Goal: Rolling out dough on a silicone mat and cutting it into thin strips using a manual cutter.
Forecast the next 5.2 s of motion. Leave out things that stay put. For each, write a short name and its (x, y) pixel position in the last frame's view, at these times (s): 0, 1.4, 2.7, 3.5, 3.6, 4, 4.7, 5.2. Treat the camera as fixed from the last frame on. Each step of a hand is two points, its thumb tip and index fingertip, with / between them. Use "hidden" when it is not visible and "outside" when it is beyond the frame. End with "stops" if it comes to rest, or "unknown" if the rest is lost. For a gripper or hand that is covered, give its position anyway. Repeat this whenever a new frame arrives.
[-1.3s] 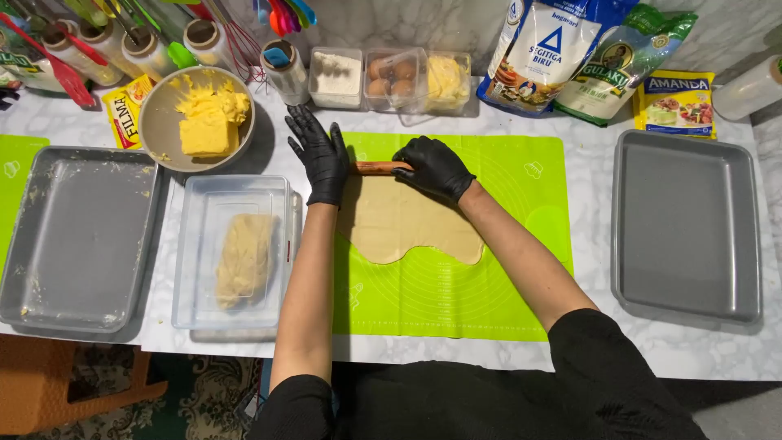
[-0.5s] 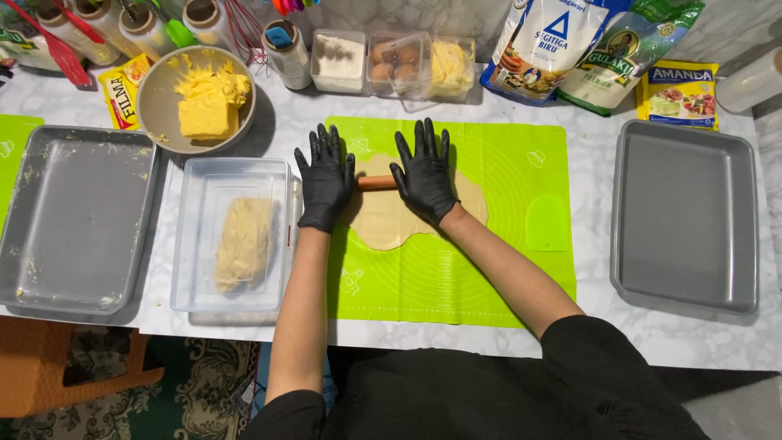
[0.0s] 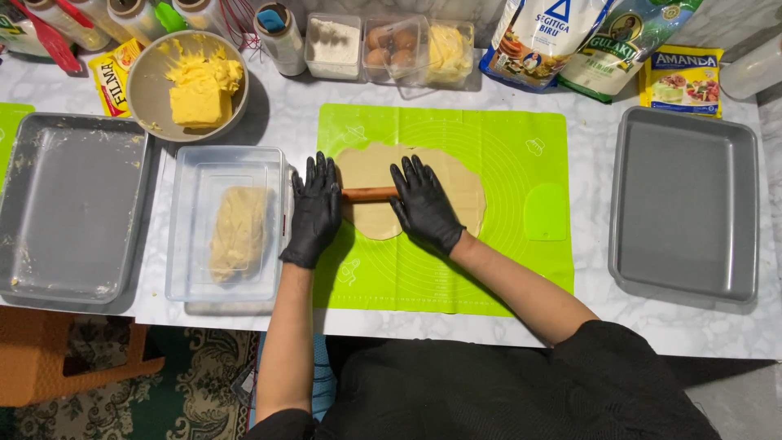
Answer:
wooden rolling pin: (367, 194) (365, 247) (446, 206) (453, 169) (452, 157) (445, 144) (547, 128) (547, 128)
green plastic dough scraper: (545, 211) (545, 211) (545, 211) (545, 211) (545, 211) (547, 215) (551, 221) (500, 313)
left hand: (337, 188)/(333, 164) (342, 261)/(329, 230) (423, 223)/(420, 188) (432, 148)/(424, 108) (431, 125)/(420, 83) (416, 181)/(391, 149) (374, 181)/(357, 148) (358, 175)/(353, 145)
right hand: (391, 199)/(390, 167) (406, 255)/(388, 233) (469, 226)/(481, 188) (472, 145)/(487, 118) (468, 128)/(487, 101) (461, 154)/(462, 139) (524, 200)/(534, 171) (463, 322)/(460, 279)

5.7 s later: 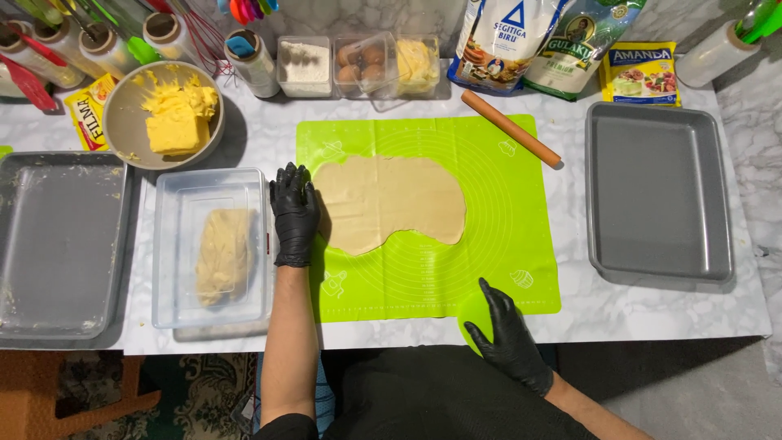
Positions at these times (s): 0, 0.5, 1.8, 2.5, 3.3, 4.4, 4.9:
green plastic dough scraper: (478, 321) (474, 174) (513, 224) (515, 220) (515, 218) (319, 160) (327, 228)
left hand: (306, 187)/(305, 168) (443, 207)/(447, 176) (469, 202)/(462, 192) (465, 225)/(463, 204) (475, 229)/(472, 219) (315, 183)/(310, 180) (307, 184)/(309, 180)
right hand: (468, 325)/(483, 282) (470, 171)/(484, 152) (520, 218)/(535, 201) (522, 216)/(537, 198) (521, 216)/(538, 198) (320, 158)/(317, 116) (332, 239)/(332, 197)

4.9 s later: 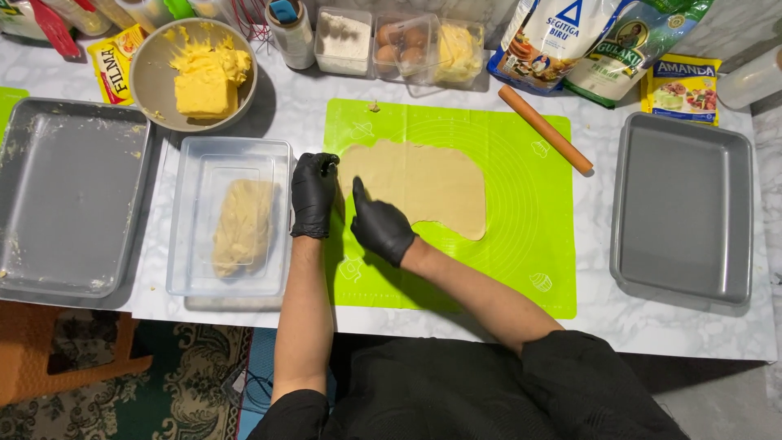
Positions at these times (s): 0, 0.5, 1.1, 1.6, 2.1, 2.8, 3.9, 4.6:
green plastic dough scraper: (352, 210) (435, 251) (453, 255) (451, 254) (452, 254) (458, 244) (383, 144) (483, 146)
left hand: (333, 163)/(335, 159) (343, 190)/(337, 181) (333, 180)/(331, 162) (336, 198)/(336, 183) (341, 210)/(336, 205) (351, 139)/(354, 122) (361, 181)/(331, 153) (358, 159)/(347, 146)
right hand: (356, 221)/(360, 179) (443, 249)/(443, 209) (453, 255)/(460, 218) (453, 253)/(461, 217) (453, 253)/(461, 217) (453, 248)/(470, 213) (388, 143)/(387, 137) (491, 142)/(503, 127)

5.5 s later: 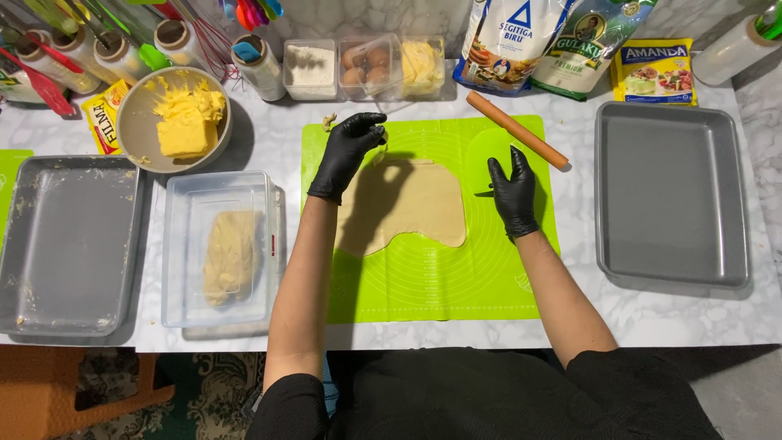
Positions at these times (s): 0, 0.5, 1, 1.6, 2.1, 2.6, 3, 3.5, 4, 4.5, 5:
green plastic dough scraper: (487, 161) (489, 163) (488, 165) (488, 166) (488, 164) (487, 166) (469, 193) (464, 227) (383, 229) (308, 229) (490, 254)
clump of dough trimmings: (330, 122) (330, 122) (330, 122) (373, 111) (358, 130) (348, 142) (338, 152) stops
left hand: (384, 131)/(383, 115) (385, 152)/(377, 154) (404, 153)/(403, 144) (378, 111)/(371, 97) (360, 130)/(357, 120) (357, 147)/(359, 138) (340, 171)/(330, 134) (363, 266)/(348, 233) (355, 271)/(330, 243) (335, 276)/(311, 254) (370, 266)/(329, 249)
right hand: (493, 163)/(507, 147) (491, 163)/(506, 146) (490, 164)/(505, 147) (489, 165)/(504, 148) (491, 164)/(505, 148) (490, 165)/(503, 149) (475, 200)/(473, 186) (472, 230)/(463, 221) (390, 231)/(382, 222) (318, 232)/(314, 215) (493, 254)/(508, 231)

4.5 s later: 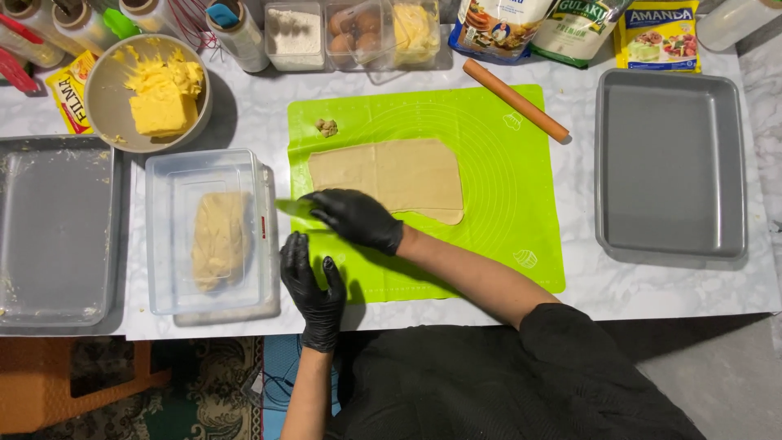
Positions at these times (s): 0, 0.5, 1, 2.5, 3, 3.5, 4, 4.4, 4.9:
green plastic dough scraper: (299, 210) (488, 232) (455, 231) (405, 236) (454, 224) (457, 218) (475, 209) (472, 210) (439, 213)
left hand: (329, 259)/(304, 236) (365, 246)/(322, 230) (360, 238)/(336, 232) (377, 233)/(354, 225) (375, 223)/(356, 216) (384, 220)/(384, 210) (417, 233)/(408, 208) (413, 212)/(405, 209) (411, 187)/(420, 183)
right hand: (309, 213)/(305, 195) (492, 231)/(507, 208) (457, 227)/(471, 201) (411, 236)/(411, 197) (458, 224)/(461, 187) (463, 214)/(474, 185) (483, 206)/(497, 180) (480, 209)/(496, 181) (443, 209)/(450, 181)

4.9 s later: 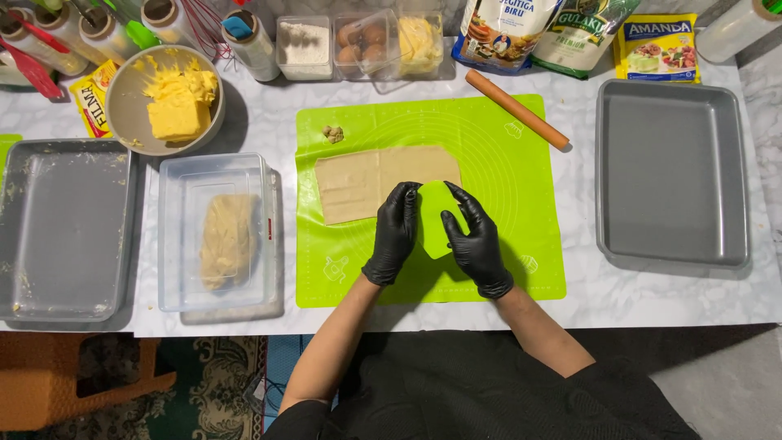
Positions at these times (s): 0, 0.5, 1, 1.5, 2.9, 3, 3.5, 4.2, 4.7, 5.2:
green plastic dough scraper: (439, 218) (512, 217) (518, 216) (503, 211) (329, 180) (332, 200) (336, 153) (332, 147) (336, 175) (346, 163)
clump of dough trimmings: (332, 133) (336, 128) (480, 110) (469, 125) stops
left hand: (412, 192)/(421, 188) (338, 124)/(328, 126) (483, 123)/(486, 106) (390, 179)/(366, 142) (319, 168)/(317, 163) (319, 169)/(317, 163) (328, 171)/(317, 161) (323, 166)/(321, 164) stops
right hand: (443, 214)/(450, 186) (523, 213)/(534, 191) (534, 210)/(544, 193) (499, 211)/(526, 180) (335, 186)/(335, 143) (341, 210)/(339, 165) (342, 159)/(341, 116) (333, 148)/(335, 110) (342, 180)/(340, 139) (351, 164)/(351, 124)

